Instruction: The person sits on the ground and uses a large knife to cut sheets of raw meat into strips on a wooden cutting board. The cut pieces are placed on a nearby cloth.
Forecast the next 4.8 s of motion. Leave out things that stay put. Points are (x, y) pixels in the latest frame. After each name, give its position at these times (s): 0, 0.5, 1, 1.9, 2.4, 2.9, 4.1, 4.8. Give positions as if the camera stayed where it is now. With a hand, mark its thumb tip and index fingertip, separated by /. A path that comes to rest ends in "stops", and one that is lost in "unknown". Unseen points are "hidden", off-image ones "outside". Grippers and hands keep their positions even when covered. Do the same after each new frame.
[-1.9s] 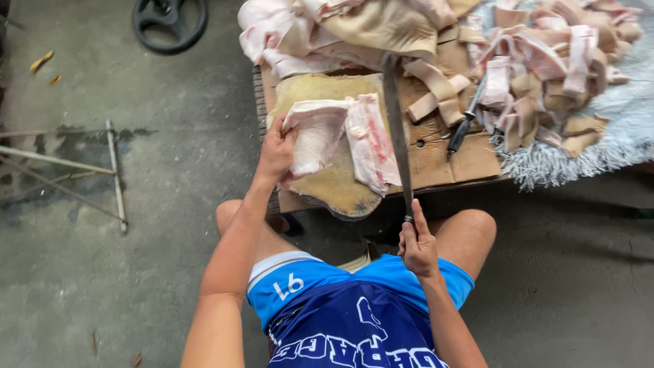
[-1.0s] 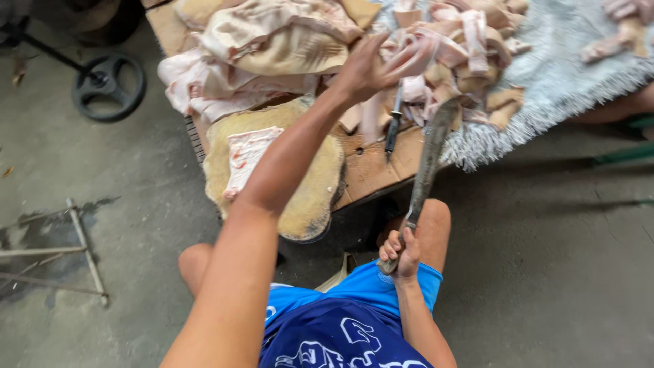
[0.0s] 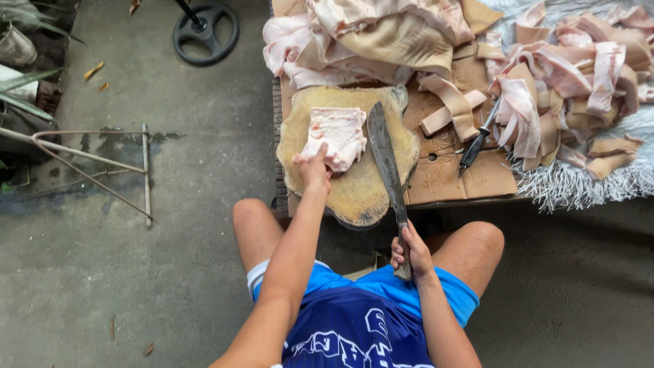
large knife: (389, 179) (407, 180) (367, 152) (409, 172) (409, 172) (416, 169) (401, 164) (358, 156)
square piece of pork skin: (336, 137) (366, 139) (331, 155) (319, 137) (319, 137) (319, 137) (359, 134) (346, 169)
small white fat scrap: hidden (367, 185) (367, 185) (365, 150) (410, 143) hidden hidden hidden
left hand: (324, 149)/(303, 152) (343, 125)/(340, 114) (307, 145)/(307, 137) (365, 178)/(368, 149) (403, 157)/(409, 146) outside (350, 130)/(350, 117) (317, 168)/(318, 158)
right hand: (405, 229)/(399, 215) (418, 224)/(410, 211) (384, 225)/(391, 197) (409, 228)/(419, 208) (411, 230)/(420, 209) (416, 228)/(426, 208) (407, 211)/(415, 191) (369, 215)/(371, 191)

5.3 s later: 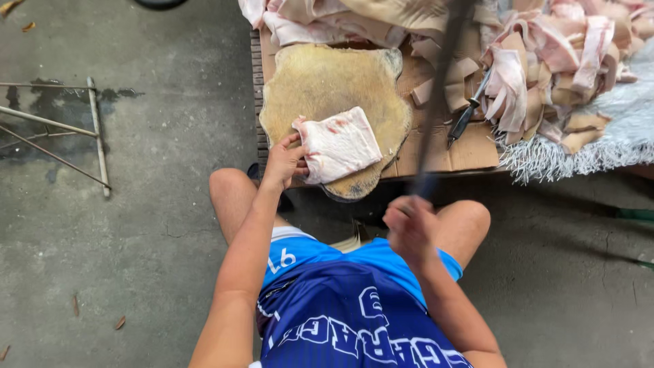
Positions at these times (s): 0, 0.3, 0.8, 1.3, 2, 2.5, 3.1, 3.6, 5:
large knife: (437, 102) (351, 134) (361, 106) (368, 125) (347, 115) (454, 98) (357, 117) (343, 135) (371, 146)
left hand: (307, 149)/(305, 138) (309, 150)/(308, 143) (308, 149)/(306, 143) (308, 143)/(307, 134) (314, 145)/(311, 142) (311, 145)/(311, 142) (314, 149)/(309, 146) (287, 146)/(287, 146) (290, 140)/(277, 134)
right hand: (386, 210)/(395, 186) (375, 197)/(377, 172) (379, 211)/(385, 188) (381, 200)/(388, 173) (365, 205)/(371, 178) (425, 230)/(451, 205) (377, 199)/(381, 169) (358, 197)/(366, 172) (387, 227)/(393, 198)

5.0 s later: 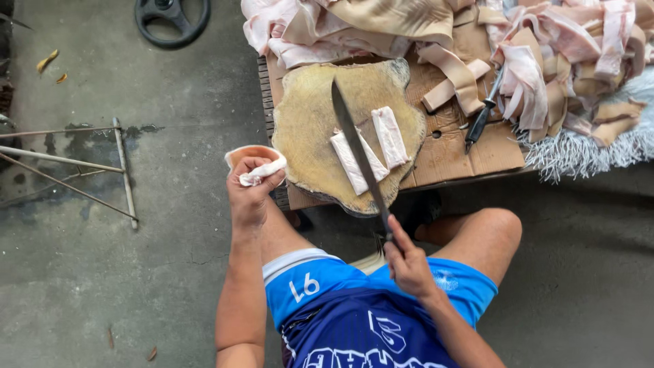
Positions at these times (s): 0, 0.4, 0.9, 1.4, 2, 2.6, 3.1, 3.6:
large knife: (363, 164) (363, 182) (354, 173) (391, 182) (450, 172) (391, 167) (373, 154) (373, 152)
bunch of short white pork strips: (368, 153) (368, 153) (356, 170) (346, 142) (371, 153) (571, 28) hidden hidden
crossed tan pork skin strips: (457, 80) (457, 80) (457, 80) (457, 80) (457, 80) (457, 80) (437, 95) (456, 102)
left hand: (279, 170)/(265, 165) (320, 158)/(312, 147) (344, 169)/(333, 156) (333, 151)/(333, 133) (358, 165)/(368, 158) (520, 70)/(507, 17) (453, 106)/(434, 88) (470, 116)/(457, 97)
right hand: (388, 245)/(391, 214) (393, 261)/(393, 229) (380, 236)/(380, 206) (410, 256)/(417, 227) (452, 225)/(457, 204) (410, 216)/(406, 192) (407, 214)/(400, 192) (410, 215)/(401, 194)

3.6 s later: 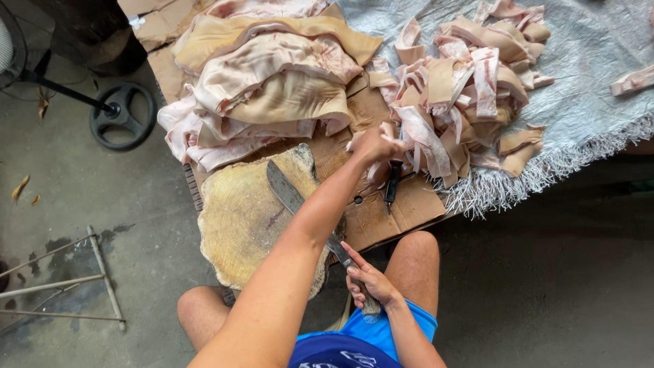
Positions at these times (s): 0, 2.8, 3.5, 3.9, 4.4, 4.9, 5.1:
large knife: (305, 213) (403, 185) (339, 190) (290, 196) (282, 197) (446, 194) (321, 204)
long slab of pork skin: (271, 28) (289, 31) (276, 187) (288, 190) (285, 194) (283, 193) (288, 207)
left hand: (397, 153)/(384, 134) outside (216, 262)/(208, 251) (228, 261)/(225, 252) (224, 263)/(221, 256) (221, 258)/(219, 249) (223, 254)/(215, 245)
right hand: (348, 271)/(343, 246) (415, 250)/(407, 247) (369, 257)/(369, 227) (345, 263)/(339, 232) (328, 243)/(316, 219) (354, 265)/(348, 239) (352, 242)/(346, 219)

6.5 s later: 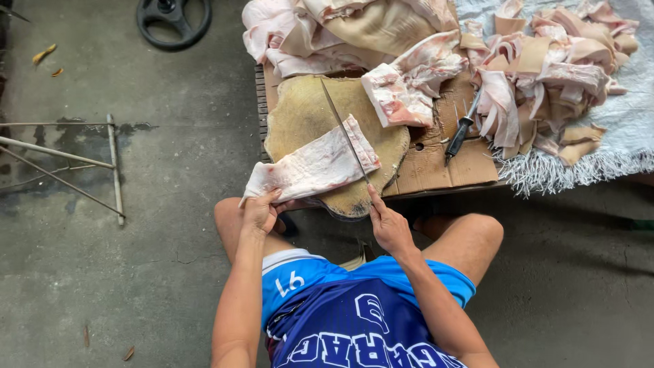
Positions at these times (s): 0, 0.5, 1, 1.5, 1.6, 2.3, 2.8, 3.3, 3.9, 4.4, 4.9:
large knife: (350, 145) (345, 143) (506, 113) (369, 151) (367, 146) (339, 151) (416, 113) (367, 134) (367, 145) (340, 146) (350, 164)
long slab of pork skin: (312, 167) (307, 165) (306, 162) (306, 160) (304, 165) (307, 164) (311, 163) (314, 153) (307, 157) (302, 163) (293, 172)
row of fatty pork strips: hidden hidden hidden (365, 139) (365, 139) (365, 139) (365, 139) (379, 123) (376, 129) stops
left hand: (278, 189)/(275, 172) (266, 176)/(262, 164) (267, 178)/(259, 165) (274, 172)/(267, 162) (273, 172)/(267, 162) (279, 182)/(275, 173) (280, 181)/(276, 171) (296, 175)/(290, 165) (267, 180)/(276, 169) (274, 180)/(273, 173) (268, 182)/(266, 175)
right hand: (371, 208)/(371, 183) (367, 206)/(367, 181) (404, 212)/(401, 203) (393, 212)/(395, 187) (389, 215)/(393, 190) (360, 211)/(361, 186) (386, 224)/(385, 209) (383, 202)/(387, 177) (388, 220)/(392, 195) (367, 219)/(368, 191) (369, 226)/(370, 200)

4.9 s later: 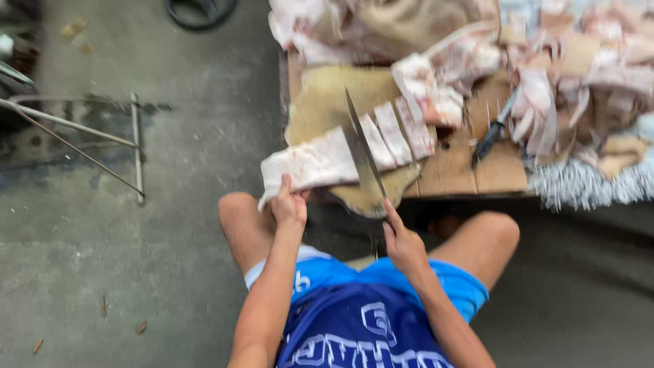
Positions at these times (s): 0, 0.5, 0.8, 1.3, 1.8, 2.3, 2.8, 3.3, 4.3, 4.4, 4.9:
large knife: (369, 158) (390, 129) (363, 145) (366, 144) (416, 123) (367, 138) (362, 143) (371, 139) (408, 109) (475, 114) (404, 132)
long slab of pork skin: (310, 164) (336, 153) (333, 155) (324, 151) (343, 156) (337, 154) (333, 147) (332, 141) (328, 148) (327, 157) (342, 156)
ragged red-streaked pork piece: (441, 74) (453, 62) (452, 50) stops
row of fatty pork strips: (395, 135) (419, 114) (412, 109) (412, 109) (412, 109) (412, 109) (412, 109) (412, 109) (412, 109) (412, 109) (425, 115)
left hand: (283, 172)/(281, 164) (324, 169)/(325, 162) (314, 171)/(316, 166) (315, 170)/(314, 163) (336, 180)/(343, 186) (321, 179)/(310, 178) (297, 164)/(293, 155) (295, 164)/(291, 156) (301, 165)/(301, 160) (301, 164)/(300, 159) (320, 157)/(315, 158)
right hand: (384, 224)/(387, 198) (401, 209)/(409, 183) (380, 210)/(384, 183) (386, 216)/(392, 192) (414, 207)/(426, 180) (394, 213)/(397, 185) (377, 212)/(379, 186) (387, 210)/(393, 185) (406, 234)/(424, 208) (401, 236)/(422, 218) (407, 205)/(416, 179)

